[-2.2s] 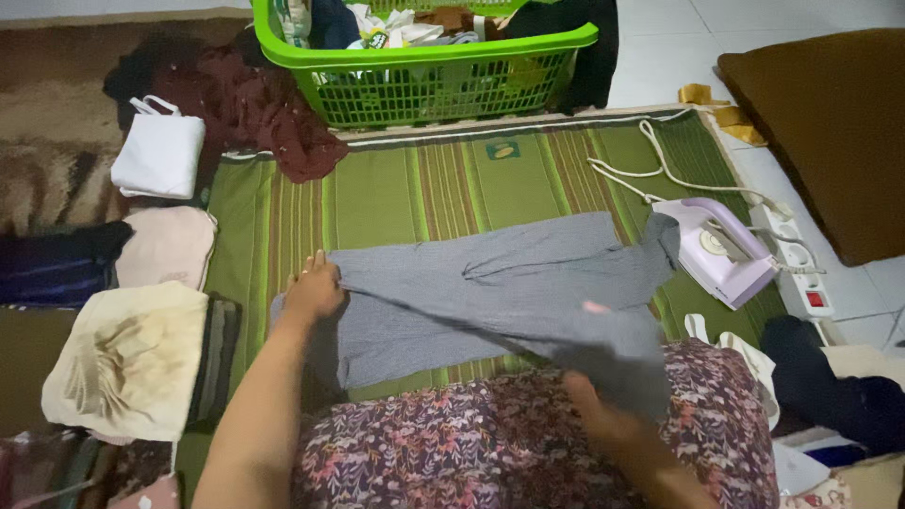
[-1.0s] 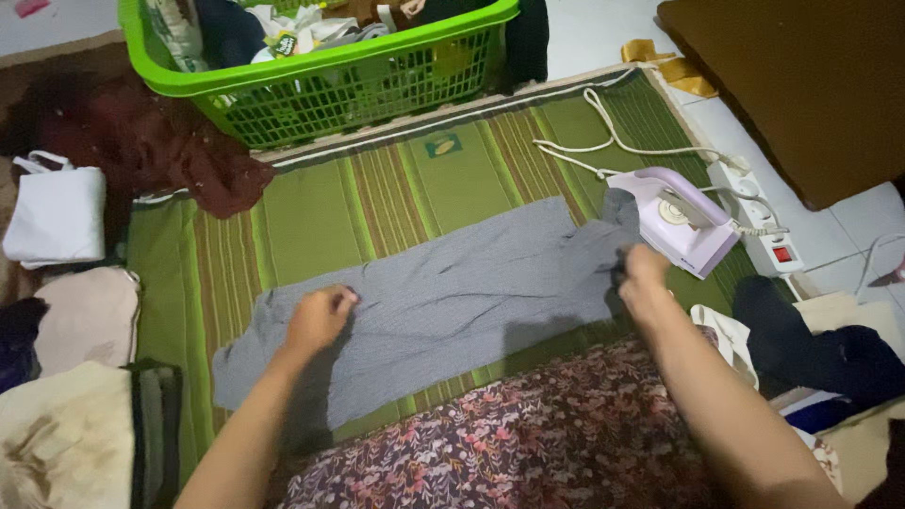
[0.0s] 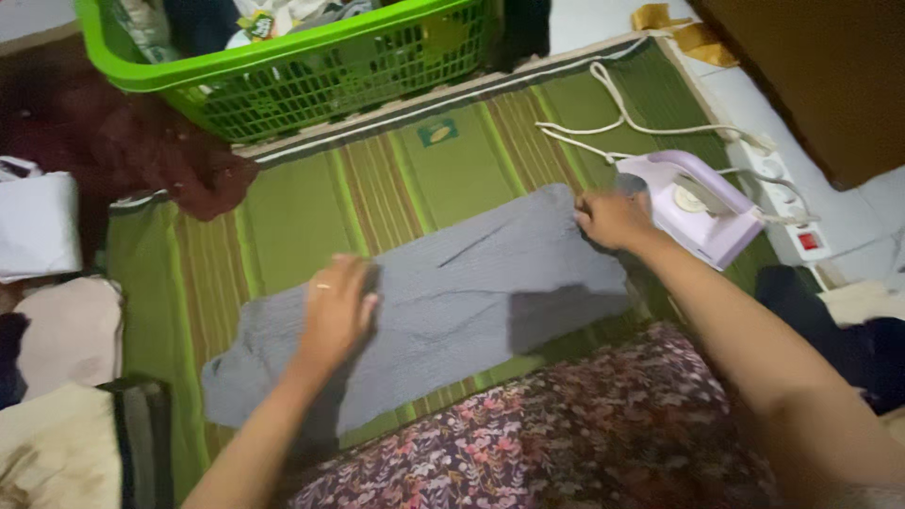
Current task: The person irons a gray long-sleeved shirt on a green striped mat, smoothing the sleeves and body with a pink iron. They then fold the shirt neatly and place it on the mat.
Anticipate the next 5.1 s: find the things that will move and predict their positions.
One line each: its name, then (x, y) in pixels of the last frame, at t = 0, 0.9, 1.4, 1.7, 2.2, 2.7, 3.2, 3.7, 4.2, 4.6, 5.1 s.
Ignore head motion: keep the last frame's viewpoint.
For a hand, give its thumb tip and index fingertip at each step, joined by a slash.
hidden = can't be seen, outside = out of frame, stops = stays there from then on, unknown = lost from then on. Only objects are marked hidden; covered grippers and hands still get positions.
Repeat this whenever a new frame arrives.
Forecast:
gray long-sleeved shirt: (424, 308) (436, 303) (431, 302) (438, 297) (428, 302) (439, 296) (417, 297) (390, 300) (493, 268) (424, 291) (391, 322)
left hand: (374, 300)/(363, 267) (455, 317)/(445, 265) (463, 319)/(468, 284) (525, 282)/(543, 255) (552, 291)/(570, 257) (556, 252)/(555, 243) (483, 254)/(460, 258) (524, 212)/(499, 194) (550, 139)/(560, 127) (334, 207)/(352, 207) (303, 296)/(298, 284)
right hand: (577, 217)/(580, 208) (686, 216)/(678, 204) (697, 175)/(706, 162) (690, 165)/(692, 159) (639, 224)/(658, 233) (645, 189)/(647, 185) (544, 265)/(546, 232) (544, 267)/(576, 265) (604, 211)/(635, 197) (404, 342)/(418, 297) (328, 389)/(333, 358)

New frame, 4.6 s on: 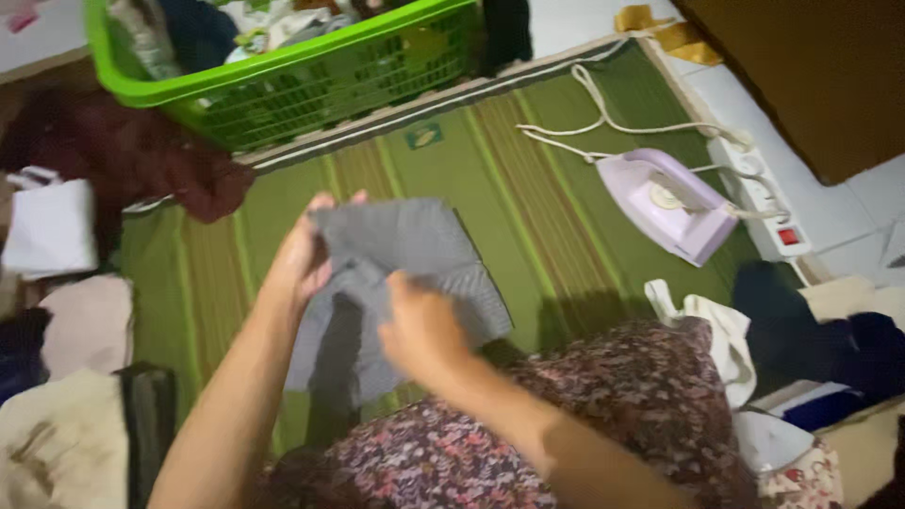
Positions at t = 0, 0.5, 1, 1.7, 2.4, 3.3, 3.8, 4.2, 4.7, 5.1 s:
gray long-sleeved shirt: (403, 280) (380, 313) (387, 315) (363, 355) (411, 270) (418, 270) stops
left hand: (327, 206)/(344, 206) (304, 291)/(301, 280) (333, 300)/(312, 292) (266, 289)/(273, 279) (380, 317)/(371, 324) (378, 335)/(361, 326) (444, 277)/(403, 247) (447, 284)/(401, 250) (447, 289)/(401, 251) (451, 279)/(408, 248)
right hand: (385, 327)/(399, 286) (322, 375)/(328, 346) (339, 398)/(335, 380) (465, 302)/(446, 294) (471, 288)/(488, 279) (479, 287)/(493, 275) (426, 217)/(424, 213) (430, 266)/(432, 251) (430, 270)/(443, 262) (428, 240)/(431, 234)

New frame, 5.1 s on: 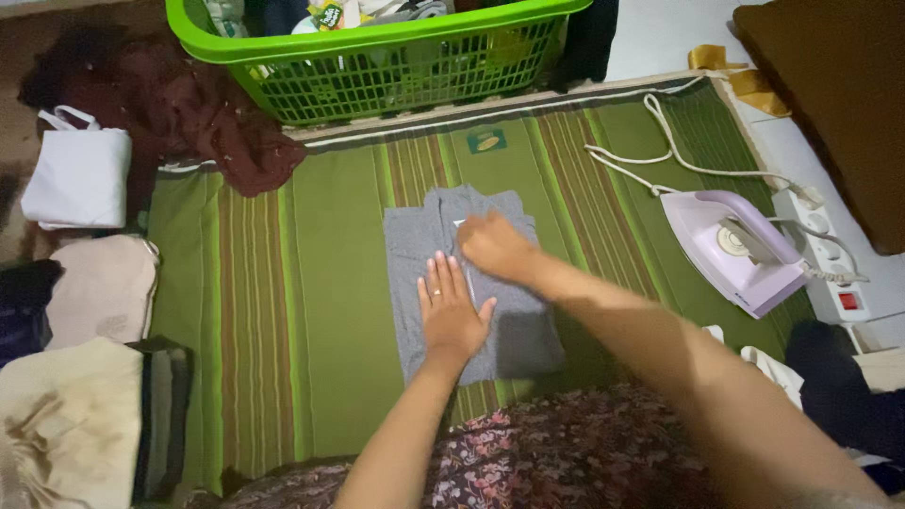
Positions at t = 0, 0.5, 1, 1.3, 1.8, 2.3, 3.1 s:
pink iron: (735, 250) (735, 250) (735, 250) (735, 250) (722, 246) (695, 243) (526, 298)
left hand: (491, 296)/(449, 258) (429, 252)/(394, 232) (452, 283)/(434, 245) (451, 305)/(418, 258) (468, 238)/(449, 204) (469, 277)/(465, 239) (458, 246)/(445, 234)
right hand: (470, 252)/(474, 245) (493, 210)/(508, 207) (467, 269)/(488, 229) (483, 284)/(517, 236) (688, 228)/(733, 216) (684, 221)/(718, 223) (509, 271)/(536, 264)

